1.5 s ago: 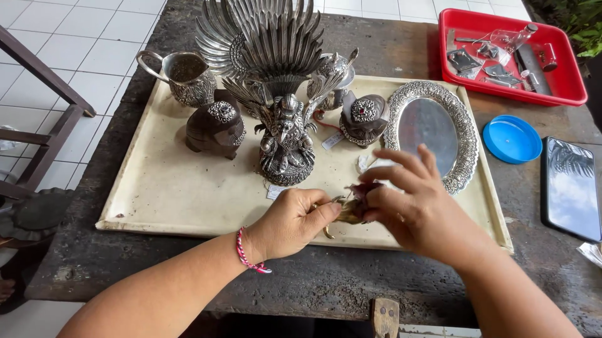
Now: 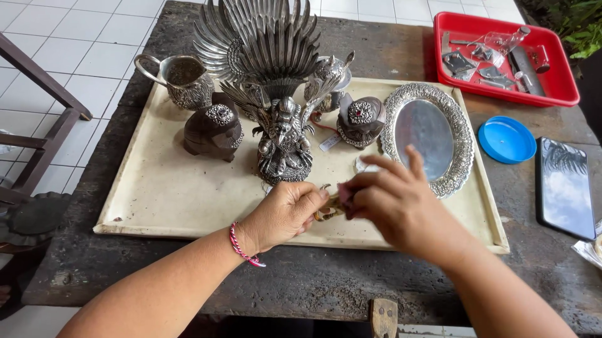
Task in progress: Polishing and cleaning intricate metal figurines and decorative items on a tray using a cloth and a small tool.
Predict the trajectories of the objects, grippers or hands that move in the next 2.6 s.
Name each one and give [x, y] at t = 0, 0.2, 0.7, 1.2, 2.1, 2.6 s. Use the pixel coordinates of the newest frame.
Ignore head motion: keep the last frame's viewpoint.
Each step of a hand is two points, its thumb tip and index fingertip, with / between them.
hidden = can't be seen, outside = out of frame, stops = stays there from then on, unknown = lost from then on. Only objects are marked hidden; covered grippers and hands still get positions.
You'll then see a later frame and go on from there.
small brass and silver figurine: [332, 207] [343, 199] [336, 201] [343, 200] [344, 201] [339, 203]
small maroon polishing cloth: [346, 195] [374, 185] [354, 193] [371, 189] [370, 190] [355, 196]
right hand: [355, 208]/[350, 201] [374, 191]/[375, 186] [360, 201]/[363, 193] [371, 193]/[369, 184] [375, 198]/[372, 192] [359, 207]/[360, 202]

